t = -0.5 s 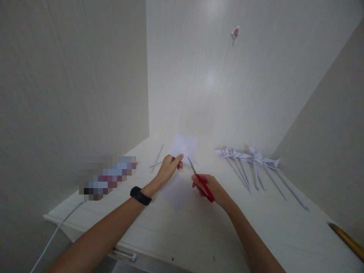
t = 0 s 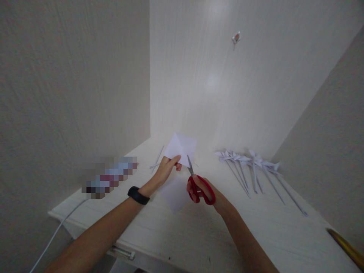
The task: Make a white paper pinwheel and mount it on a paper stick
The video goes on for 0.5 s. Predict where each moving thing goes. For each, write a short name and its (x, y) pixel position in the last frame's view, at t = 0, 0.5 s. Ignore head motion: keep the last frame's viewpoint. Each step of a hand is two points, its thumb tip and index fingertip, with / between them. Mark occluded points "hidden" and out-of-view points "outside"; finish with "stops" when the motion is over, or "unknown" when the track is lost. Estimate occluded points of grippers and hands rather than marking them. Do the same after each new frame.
left hand: (182, 154)/(181, 163) (181, 155)/(173, 166)

